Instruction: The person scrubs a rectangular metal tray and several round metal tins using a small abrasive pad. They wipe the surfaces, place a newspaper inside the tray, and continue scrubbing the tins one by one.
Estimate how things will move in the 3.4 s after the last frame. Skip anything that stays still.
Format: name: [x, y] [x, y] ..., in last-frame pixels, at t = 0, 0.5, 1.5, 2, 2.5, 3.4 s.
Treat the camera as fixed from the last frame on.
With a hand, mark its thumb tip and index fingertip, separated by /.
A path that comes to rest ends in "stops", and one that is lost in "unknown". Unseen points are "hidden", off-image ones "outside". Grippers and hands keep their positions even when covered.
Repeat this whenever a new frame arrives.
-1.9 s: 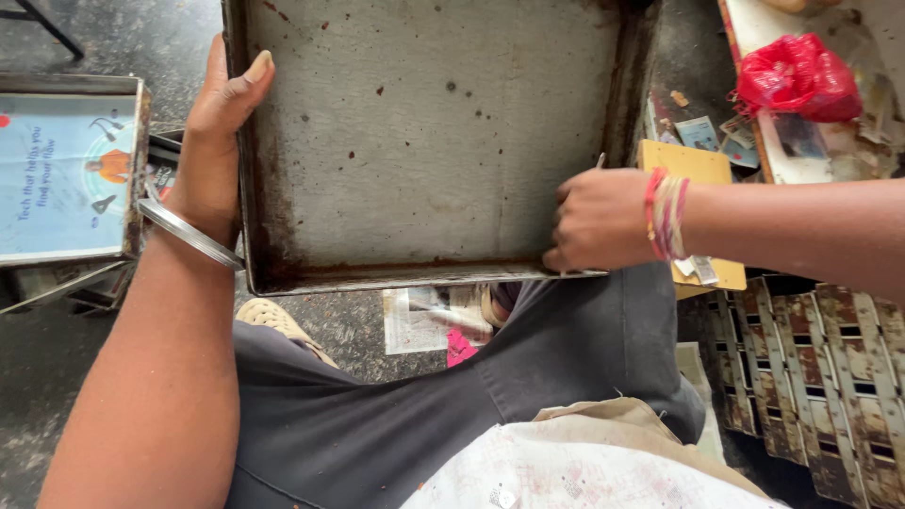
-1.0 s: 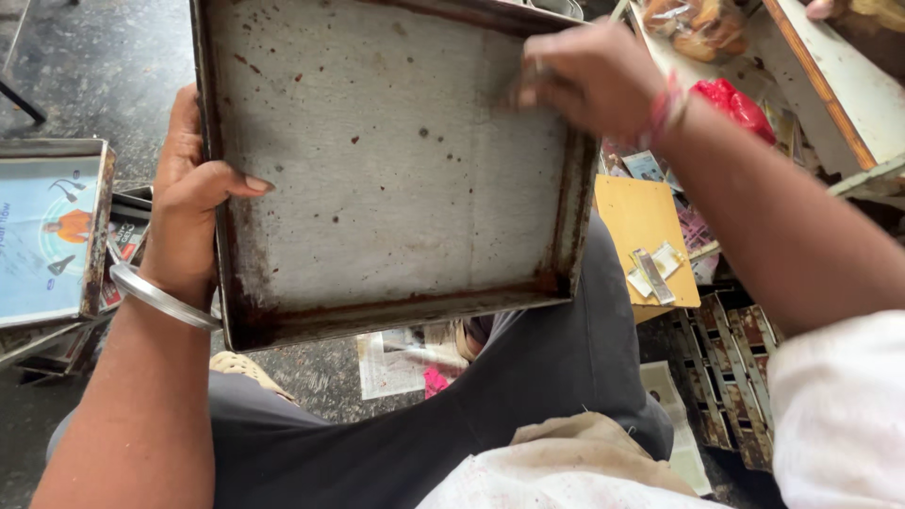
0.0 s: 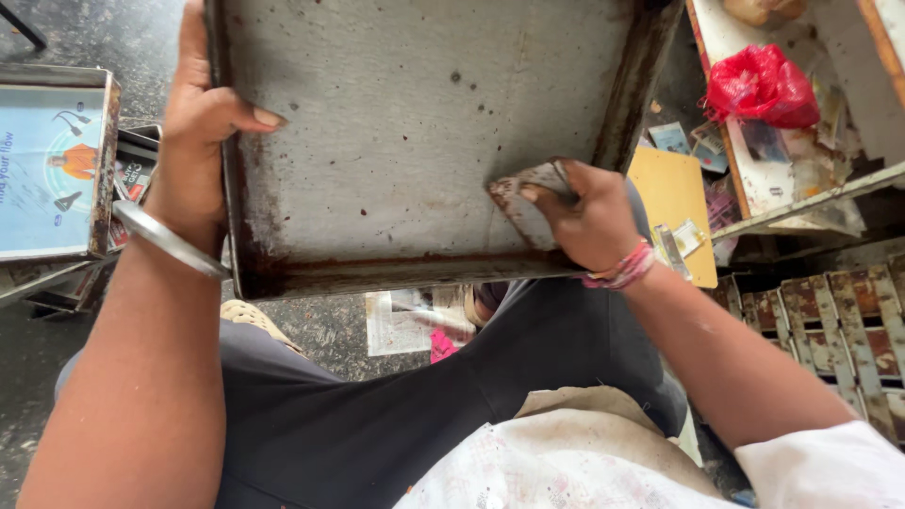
rectangular metal tray: [427, 120] [436, 105] [480, 93] [472, 84] [300, 120] [204, 145]
flat metal scraper: [530, 202] [538, 228] [345, 274] [324, 192] [292, 68] outside
left hand: [251, 122]/[243, 10] [256, 92]/outside [303, 56]/outside [287, 22]/[309, 3] [122, 90]/[107, 3] [172, 153]/[150, 155]
right hand: [527, 198]/[538, 189] [540, 220]/[536, 202] [494, 224]/[464, 222] [324, 235]/[321, 235] [472, 92]/[439, 85] [420, 11]/[420, 5]

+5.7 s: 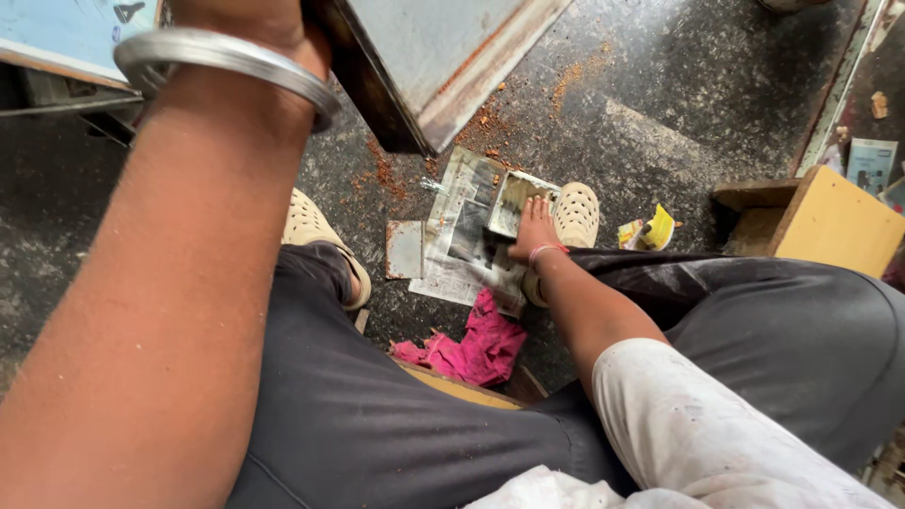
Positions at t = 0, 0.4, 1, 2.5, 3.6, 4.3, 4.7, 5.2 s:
rectangular metal tray: hidden [473, 46] [485, 43] outside outside outside outside outside
small pale pad: hidden hidden hidden hidden hidden [531, 23] [676, 36] [621, 32]
right hand: [513, 243]/[535, 197] [511, 265]/[519, 255] [513, 255]/[529, 249] outside outside [585, 45]/[516, 9] outside [598, 18]/[619, 11]

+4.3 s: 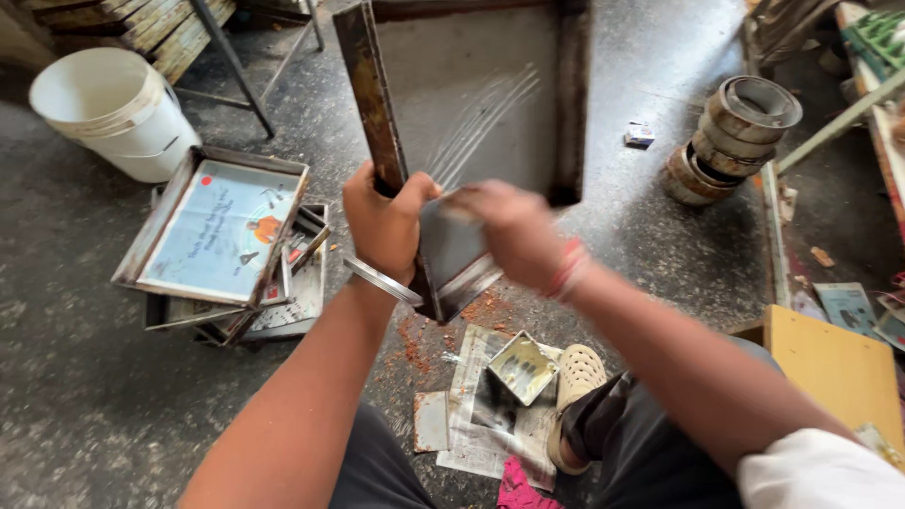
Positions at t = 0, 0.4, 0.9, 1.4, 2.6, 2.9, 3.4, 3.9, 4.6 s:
rectangular metal tray: [474, 134] [476, 134] [468, 138] [453, 135] [447, 136] [449, 137] [457, 133] [434, 143] [466, 140]
small pale pad: [455, 209] [534, 208] [517, 209] [541, 171] [526, 200] [528, 203] [457, 255] hidden hidden
left hand: [426, 182]/[419, 186] [405, 171]/[409, 176] [400, 173]/[406, 175] [400, 166]/[399, 175] [399, 168]/[396, 176] [400, 168]/[399, 176] [383, 151]/[389, 158] [309, 156]/[312, 158] [367, 141]/[368, 141]
right hand: [484, 216]/[447, 204] [516, 187]/[545, 191] [503, 203]/[514, 199] [516, 195]/[525, 169] [520, 177]/[517, 187] [515, 165]/[527, 192] [448, 261]/[440, 244] [518, 251]/[490, 235] [484, 268]/[481, 240]

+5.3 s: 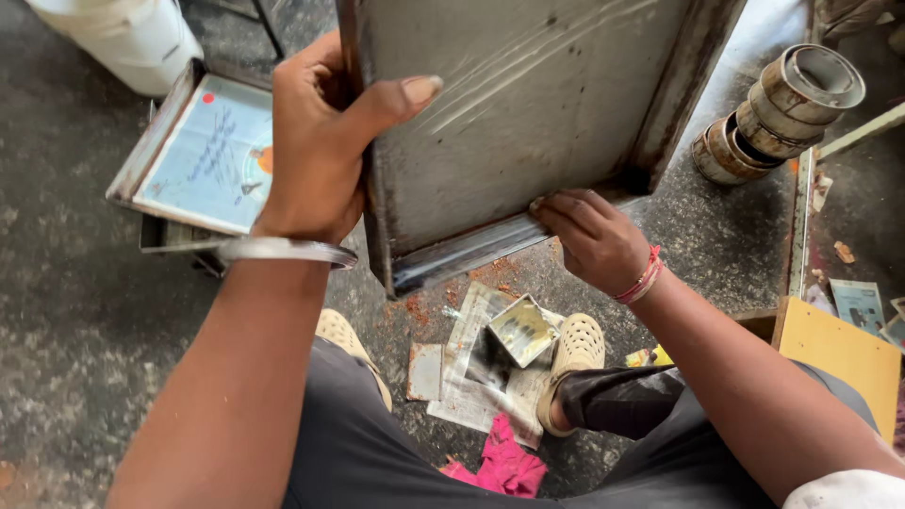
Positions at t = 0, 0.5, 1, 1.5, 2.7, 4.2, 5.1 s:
rectangular metal tray: [523, 106] [426, 17] [430, 40] [433, 60] [475, 15] [465, 112] [399, 60]
left hand: [398, 103]/[404, 59] [385, 63]/[386, 81] [318, 50]/[321, 60] [325, 40]/[325, 59] [275, 76]/outside [330, 87]/[326, 63] [381, 94]/[358, 85]
right hand: [566, 227]/[541, 207] [448, 167]/[446, 154] [464, 217]/[453, 200] [484, 157]/[488, 172] [538, 127]/[514, 108] [557, 201]/[531, 192] [458, 195]/[475, 208]

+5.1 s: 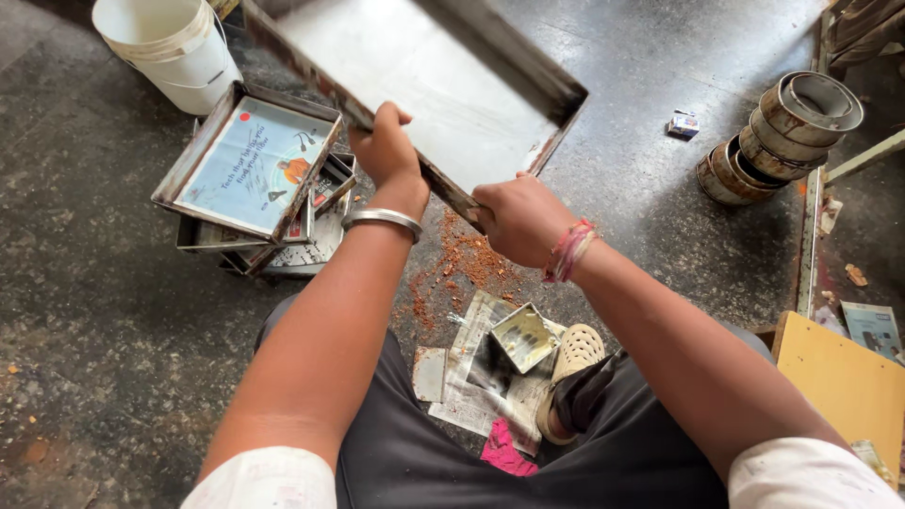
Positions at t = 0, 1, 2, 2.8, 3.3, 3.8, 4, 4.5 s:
rectangular metal tray: [424, 88] [480, 131] hidden hidden [481, 147] [603, 190] [670, 296] [689, 379]
left hand: [407, 118]/[386, 110] [391, 97]/[393, 111] unknown
right hand: [474, 213]/[490, 226] [511, 250]/[488, 236] [567, 300]/[560, 298] [531, 342]/[513, 321] [522, 282]/[541, 255] outside outside outside

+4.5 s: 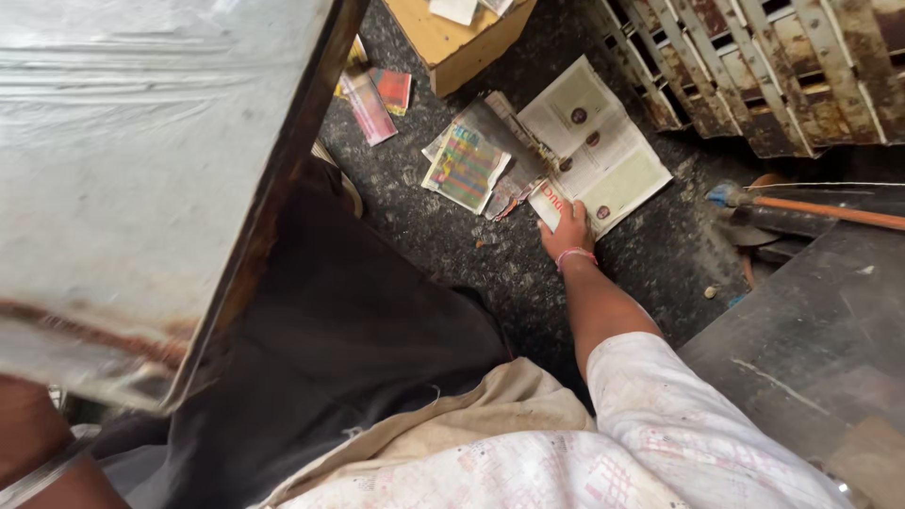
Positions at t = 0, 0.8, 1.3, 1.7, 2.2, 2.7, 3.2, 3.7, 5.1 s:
rectangular metal tray: [141, 170] [152, 168] [102, 72] [59, 11] [30, 7] [20, 17] outside outside outside
newspaper sheet with red headline: [591, 148] [588, 201] [636, 87] [400, 4] outside outside outside outside outside
left hand: outside/[6, 187] outside outside [42, 120]/[49, 116] [17, 92]/[18, 91] [12, 81]/outside [40, 92]/[9, 75] [91, 106]/[45, 64] [81, 101]/[35, 55]
right hand: [542, 224]/[565, 199] [612, 233]/[614, 224] [685, 52]/[698, 52] unknown

